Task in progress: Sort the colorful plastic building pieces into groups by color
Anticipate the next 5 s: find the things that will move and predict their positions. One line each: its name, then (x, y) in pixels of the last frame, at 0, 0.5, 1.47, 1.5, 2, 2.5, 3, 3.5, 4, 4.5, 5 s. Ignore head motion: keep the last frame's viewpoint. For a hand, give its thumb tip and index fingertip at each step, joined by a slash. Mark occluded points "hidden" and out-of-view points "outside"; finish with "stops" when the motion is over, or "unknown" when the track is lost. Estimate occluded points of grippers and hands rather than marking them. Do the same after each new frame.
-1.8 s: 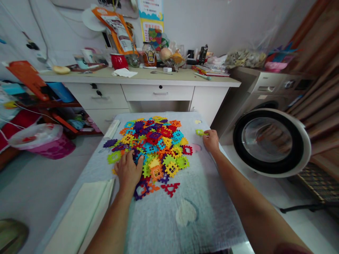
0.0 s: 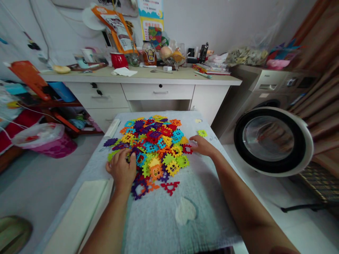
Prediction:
lime green square frame piece: hidden (185, 150) (204, 140) stops
right hand: (192, 147)/(189, 140) (186, 157)/(186, 151) (205, 142)/(204, 140) (205, 143)/(204, 141) (206, 145)/(206, 141) (207, 144)/(203, 138) (204, 143)/(199, 136) (208, 144)/(205, 139) (210, 143)/(205, 139) (191, 152)/(187, 145) (191, 148)/(189, 147)

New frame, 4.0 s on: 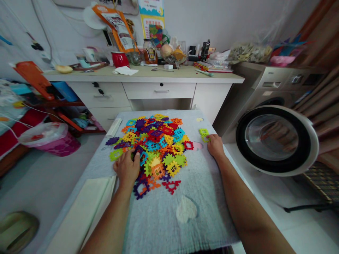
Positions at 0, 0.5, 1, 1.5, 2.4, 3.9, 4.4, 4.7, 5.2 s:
lime green square frame piece: (206, 139) (206, 138) (206, 138) (206, 138) (206, 138) (207, 137) (196, 132) stops
red square frame piece: (189, 145) (188, 146) (190, 144) (190, 146) (208, 153) (199, 154) stops
right hand: (211, 142)/(206, 137) (192, 150)/(188, 144) (193, 147)/(190, 146) (196, 148)/(192, 147) (211, 149)/(208, 150) (204, 140)/(206, 133) (194, 135)/(196, 129) (198, 137)/(194, 127) (201, 136)/(195, 130)

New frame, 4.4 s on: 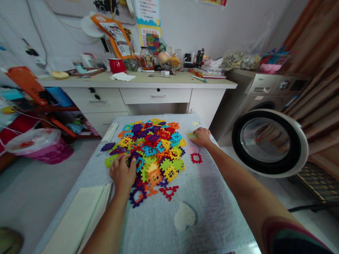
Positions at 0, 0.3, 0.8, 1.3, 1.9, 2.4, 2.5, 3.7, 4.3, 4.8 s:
red square frame piece: (197, 158) (197, 158) (197, 158) (197, 158) (197, 158) (197, 158) (197, 158) (207, 146) stops
right hand: (191, 139)/(193, 133) (195, 141)/(191, 131) (198, 140)/(192, 134) (202, 140)/(195, 134) (197, 154)/(194, 144) (198, 144)/(194, 141) (196, 151)/(192, 144) (209, 149)/(204, 146) (209, 149)/(204, 147) (182, 166)/(178, 159)

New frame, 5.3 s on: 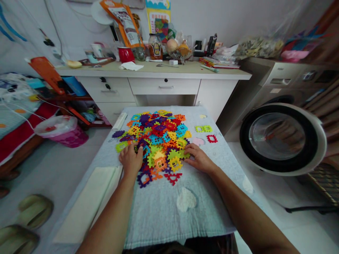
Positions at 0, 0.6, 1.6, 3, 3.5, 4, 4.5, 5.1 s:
lime green square building piece: (184, 154) (197, 150) (199, 147) hidden (199, 128) stops
lime green square building piece: (181, 143) (181, 143) (181, 143) (181, 143) (183, 143) (182, 141) (182, 139) (195, 142)
right hand: (184, 160)/(183, 156) (198, 146)/(196, 143) (200, 153)/(197, 145) (190, 136)/(186, 131) (183, 148)/(182, 140) (182, 145)/(181, 141) (183, 144)/(182, 132) (197, 146)/(194, 139)

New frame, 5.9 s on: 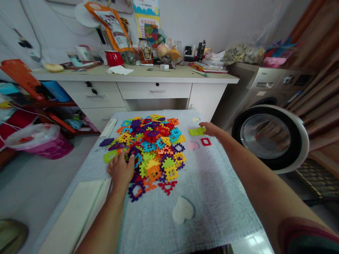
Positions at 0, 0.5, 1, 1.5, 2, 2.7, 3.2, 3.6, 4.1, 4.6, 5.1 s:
lime green square building piece: (169, 164) (169, 164) (169, 164) (168, 166) (176, 154) (186, 145) (186, 147) (187, 148) (193, 131) stops
yellow square window piece: (171, 173) (171, 173) (171, 173) (171, 173) (174, 160) (179, 159) stops
right hand: (205, 133)/(199, 126) (204, 133)/(197, 123) (173, 166)/(170, 158) (171, 168)/(170, 161) (173, 155)/(179, 155) (189, 143)/(191, 141) (194, 150)/(182, 145) (194, 152)/(183, 146) (192, 137)/(192, 129) (193, 135)/(191, 128) (194, 131)/(194, 123)

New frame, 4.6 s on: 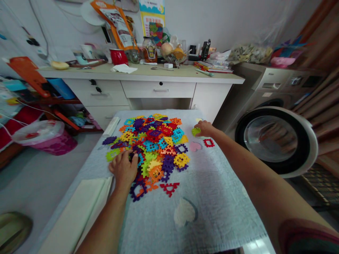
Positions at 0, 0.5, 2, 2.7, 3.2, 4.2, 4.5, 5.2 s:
yellow square window piece: (182, 160) (182, 160) (181, 160) (210, 147) (215, 153) stops
right hand: (196, 136)/(194, 128) (197, 132)/(197, 124) (177, 167)/(179, 156) (209, 152)/(206, 142) (216, 158)/(210, 148) (218, 161)/(212, 151) (215, 156)/(211, 146) (195, 158)/(190, 155)

